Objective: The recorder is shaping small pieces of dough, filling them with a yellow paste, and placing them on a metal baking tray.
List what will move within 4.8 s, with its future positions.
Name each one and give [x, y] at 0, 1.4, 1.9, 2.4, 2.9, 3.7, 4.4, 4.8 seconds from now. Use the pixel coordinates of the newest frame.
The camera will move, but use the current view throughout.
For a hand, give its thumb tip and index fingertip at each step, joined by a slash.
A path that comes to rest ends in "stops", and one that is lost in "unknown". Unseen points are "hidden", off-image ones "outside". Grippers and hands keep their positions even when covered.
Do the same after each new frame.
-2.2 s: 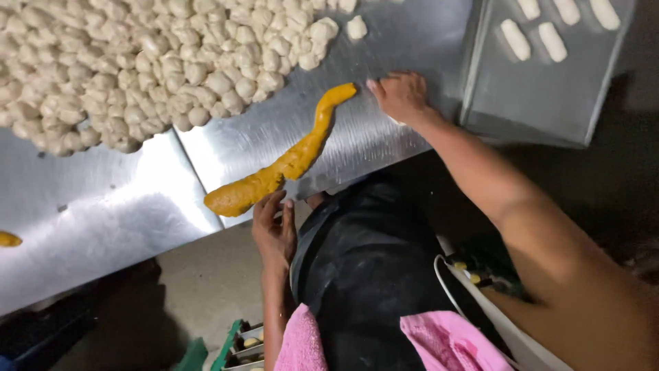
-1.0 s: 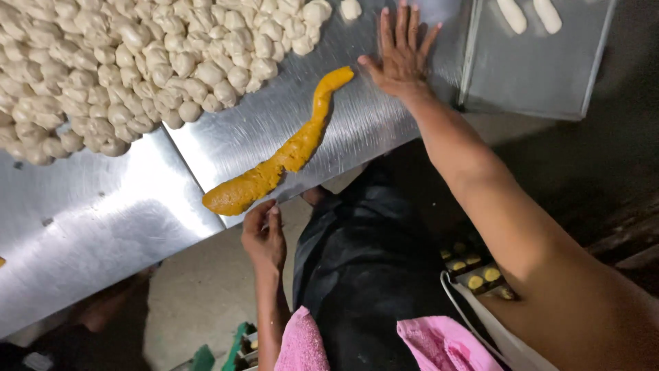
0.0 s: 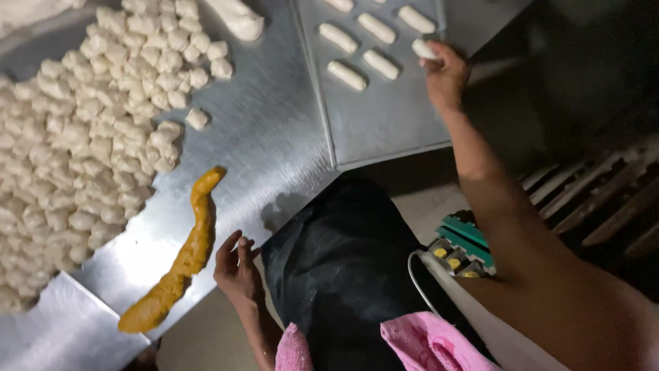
white dough piece: hidden [87, 295] [161, 326] [158, 245] [256, 180] [245, 175] [252, 184] [256, 189]
small lump of yellow paste: hidden hidden [220, 146] [208, 196] [256, 178] [245, 172] [254, 183] [260, 189]
left hand: [240, 239]/[236, 234] [73, 317]/[71, 291] [156, 329]/[145, 321] [161, 245]/[160, 238] [251, 185]/[252, 179] [264, 194]/[255, 180] [195, 299]/[188, 290] [174, 299]/[166, 291]
right hand: [422, 60]/[428, 47] [207, 190]/[190, 183] [213, 148]/[205, 145] [218, 204]/[202, 195] [265, 177]/[263, 169] [257, 174]/[250, 172] [215, 190]/[205, 161] [210, 176]/[231, 170]

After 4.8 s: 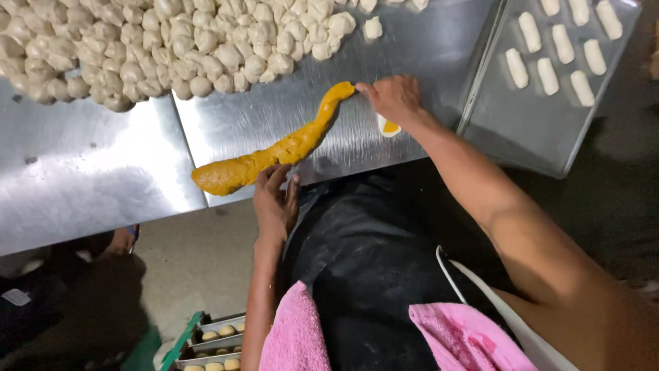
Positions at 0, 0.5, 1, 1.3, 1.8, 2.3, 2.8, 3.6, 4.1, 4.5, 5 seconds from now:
white dough piece: [388, 125] [390, 126] [389, 134] [382, 134] [380, 142] [378, 152] [383, 144] [513, 89] [505, 95] stops
white dough piece: hidden hidden hidden hidden hidden hidden hidden hidden hidden [246, 46] [242, 141]
left hand: [295, 176]/[288, 165] [276, 195]/[269, 185] [262, 206]/[257, 197] [267, 205]/[263, 195] [274, 206]/[269, 194] [260, 202]/[257, 192] [281, 185]/[274, 175] [379, 156]/[369, 148] [290, 124]/[281, 115] [246, 55]/[239, 44] [246, 141]/[235, 129]
right hand: [358, 90]/[376, 96] [362, 87]/[377, 96] [361, 94]/[374, 105] [362, 90]/[372, 95] [361, 93]/[377, 105] [360, 166]/[385, 126] [388, 152]/[394, 130] [513, 94]/[526, 81] [500, 99]/[519, 89] [444, 122]/[450, 111] [350, 118]/[339, 115]

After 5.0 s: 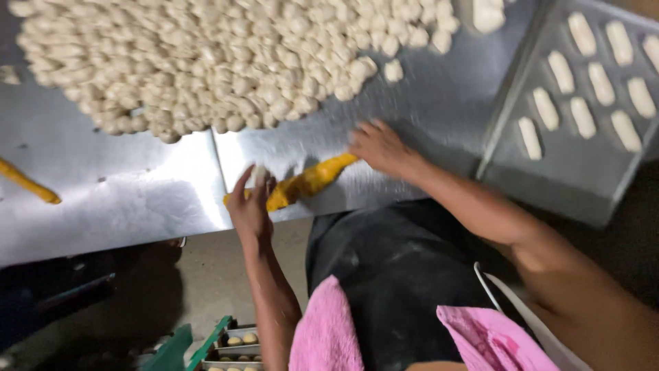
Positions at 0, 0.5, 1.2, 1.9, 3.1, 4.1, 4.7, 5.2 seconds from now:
white dough piece: [258, 176] [268, 219] [326, 196] [335, 167] [423, 144] [414, 156] stops
small lump of yellow paste: hidden hidden hidden [396, 129] [423, 143] [416, 159] stops
left hand: [261, 176]/[254, 165] [265, 225]/[262, 212] [326, 198]/[316, 186] [333, 166]/[333, 161] [417, 144]/[410, 144] [311, 193]/[311, 186] [287, 203]/[289, 197] [262, 224]/[262, 218]
right hand: [362, 154]/[352, 151] [324, 142]/[320, 99] [387, 143]/[380, 129] [402, 142]/[396, 122] [434, 148]/[434, 145] [399, 114]/[421, 86] [401, 112]/[414, 132] [405, 114]/[418, 136]

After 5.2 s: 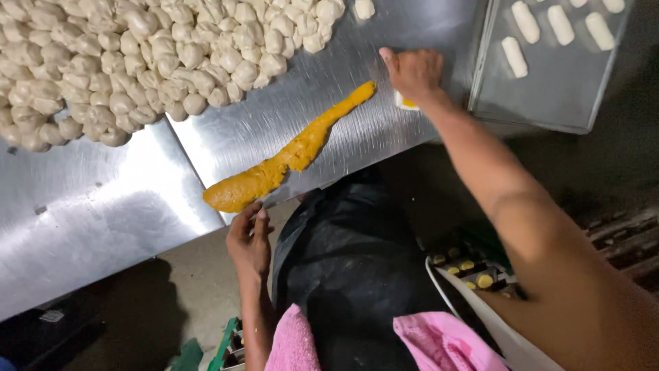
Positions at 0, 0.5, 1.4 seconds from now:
left hand: [262, 212]/[260, 205] [276, 208]/[273, 199] [269, 204]/[269, 196]

